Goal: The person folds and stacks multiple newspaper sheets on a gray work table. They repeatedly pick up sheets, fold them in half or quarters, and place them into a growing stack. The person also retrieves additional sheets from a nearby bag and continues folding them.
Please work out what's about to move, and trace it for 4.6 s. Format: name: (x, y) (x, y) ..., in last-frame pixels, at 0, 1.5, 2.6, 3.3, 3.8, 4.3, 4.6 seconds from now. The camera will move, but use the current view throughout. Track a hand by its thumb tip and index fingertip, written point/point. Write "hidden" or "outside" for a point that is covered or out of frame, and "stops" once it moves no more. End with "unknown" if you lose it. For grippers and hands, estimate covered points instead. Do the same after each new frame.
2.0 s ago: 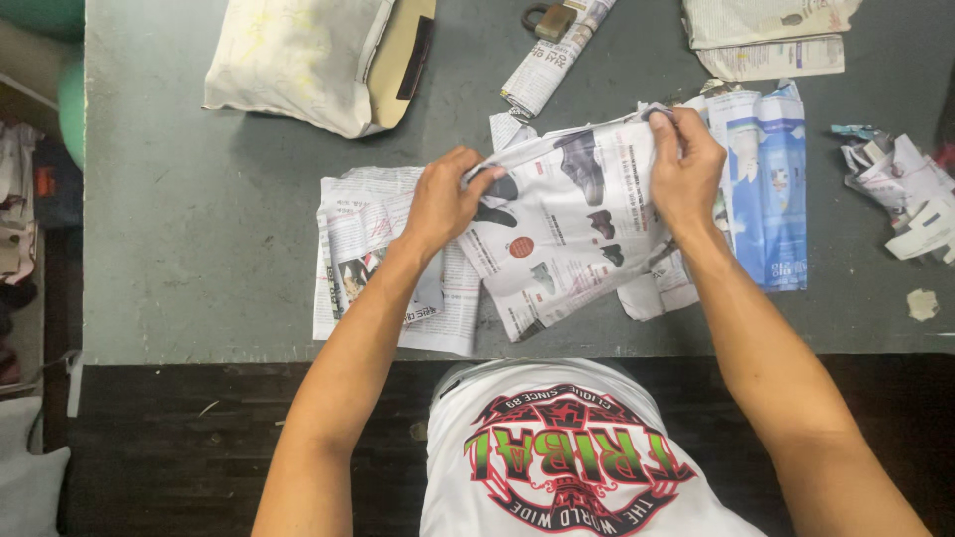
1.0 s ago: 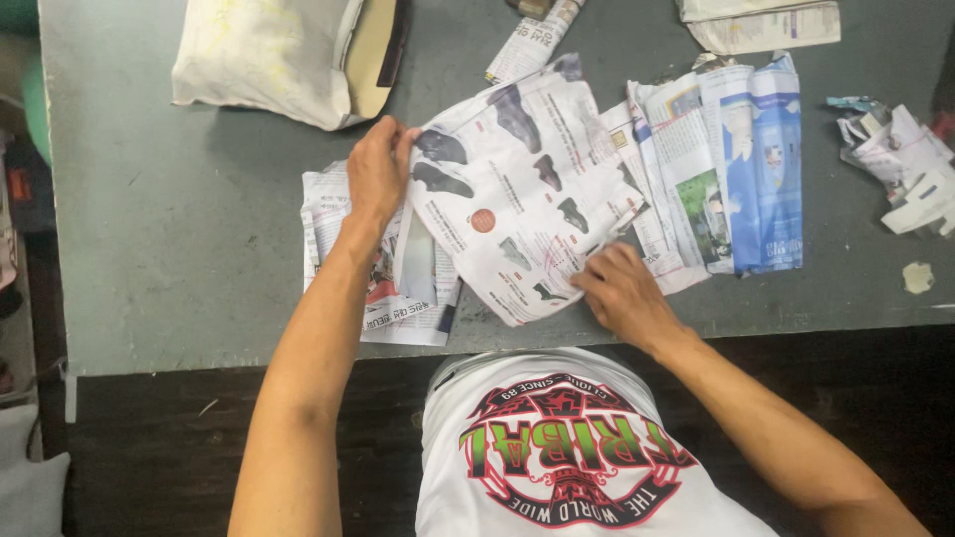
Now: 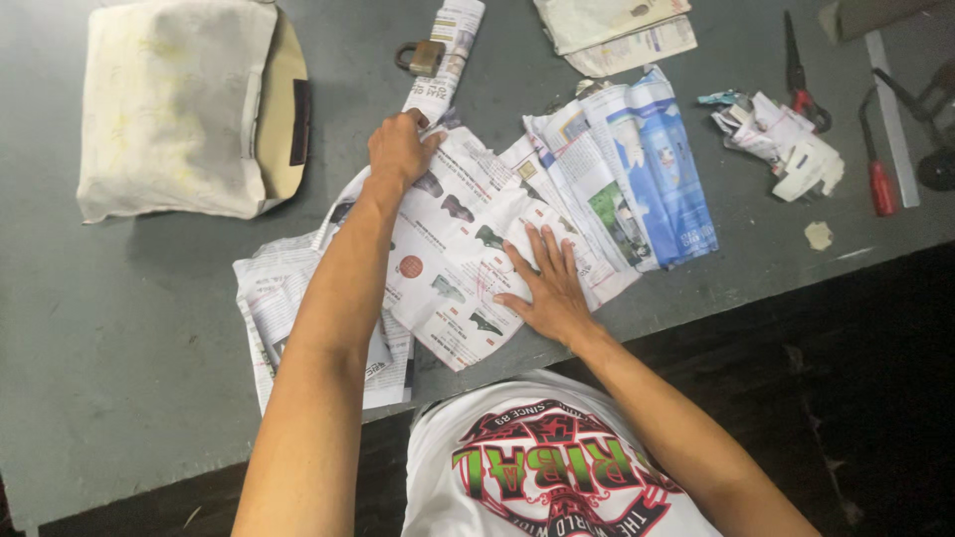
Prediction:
newspaper sheet with shoe ads: (455, 251) (450, 228) (418, 255) (410, 233) (427, 234) (389, 229) (350, 218)
newspaper sheet with green photo: (591, 194) (591, 194) (591, 194) (591, 194) (591, 194) (582, 183) (556, 177)
left hand: (441, 138)/(423, 127) (420, 138)/(403, 132) (346, 248)/(339, 253) (329, 199)/(322, 205) (321, 187)/(312, 184) (419, 273)/(410, 247) (511, 271)/(483, 233)
right hand: (499, 304)/(508, 248) (496, 305)/(519, 236) (493, 310)/(514, 244) (506, 308)/(533, 252) (526, 292)/(540, 256) (643, 214)/(649, 204) (609, 240)/(600, 232)

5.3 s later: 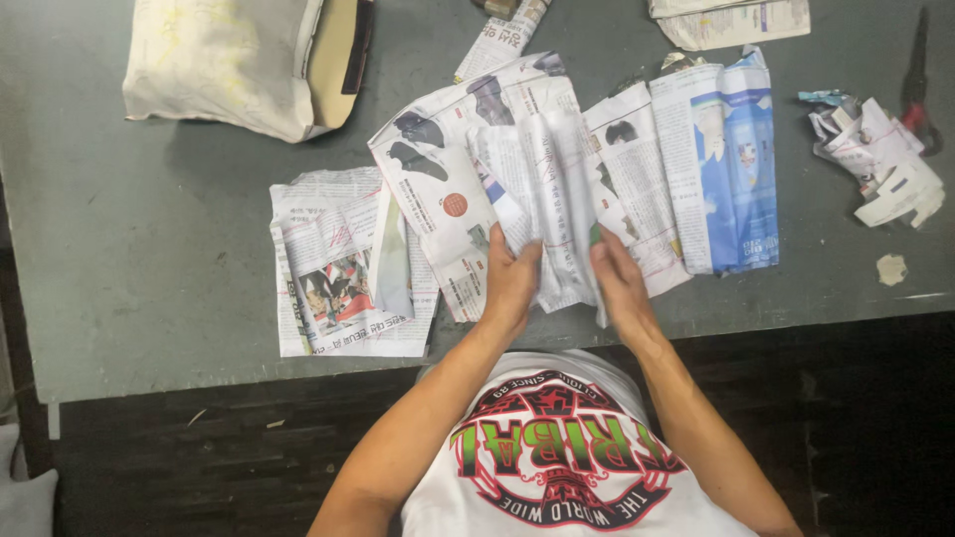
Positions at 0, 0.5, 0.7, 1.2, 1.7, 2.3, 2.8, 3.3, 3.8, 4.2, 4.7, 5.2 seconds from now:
newspaper sheet with green photo: (540, 206) (539, 211) (551, 207) (554, 207) (564, 244) (482, 227) (563, 155) (569, 203) (560, 210) (561, 220) (531, 194) (518, 182)
left hand: (540, 236)/(524, 207) (530, 251)/(495, 206) (509, 236)/(519, 223) (485, 241)/(481, 224) (533, 283)/(526, 254) (330, 211)/(338, 194) (556, 249)/(547, 186) (513, 216)/(497, 170) (472, 153)/(461, 151) (437, 140)/(433, 124) (450, 166)/(404, 145) (448, 273)/(452, 239)
right hand: (594, 248)/(593, 225) (550, 278)/(618, 204) (576, 255)/(594, 214) (650, 228)/(646, 216) (585, 236)/(640, 143) (635, 297)/(657, 284) (685, 231)/(701, 206) (659, 302)/(677, 284) (661, 301)/(666, 282) (670, 303)/(673, 285) (617, 300)/(621, 284) (608, 299)/(608, 288)

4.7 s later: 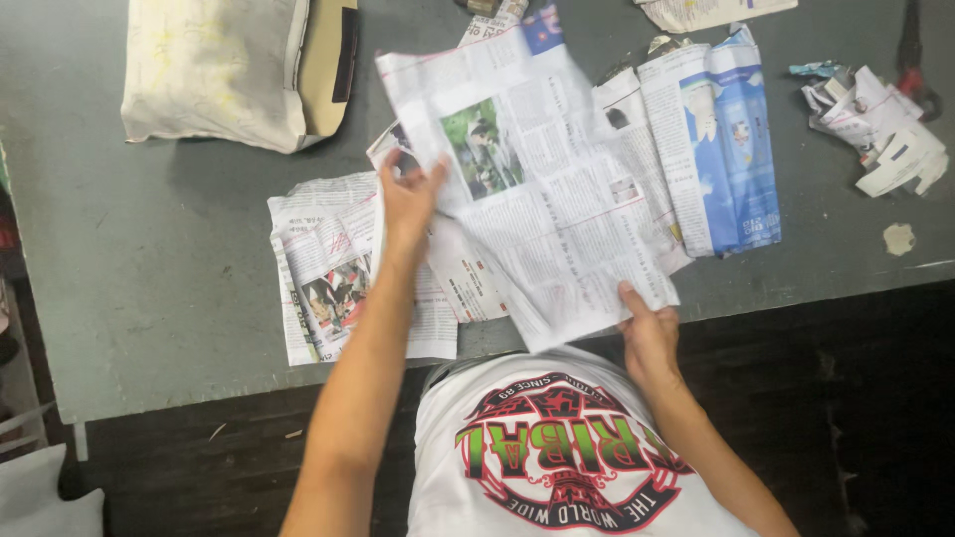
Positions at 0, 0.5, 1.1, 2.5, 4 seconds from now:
newspaper sheet with shoe ads: (463, 276) (463, 276) (463, 276) (383, 182) (556, 165)
newspaper sheet with green photo: (530, 186) (515, 175) (501, 183) (504, 191) (688, 160)
left hand: (443, 165)/(397, 147) (450, 271)/(451, 237) (446, 282)/(445, 247) (453, 261)/(443, 238) (514, 259)/(490, 211)
right hand: (622, 289)/(627, 272) (614, 288)/(614, 277) (638, 291)/(628, 295) (578, 245)/(580, 216) (708, 215)/(729, 187)

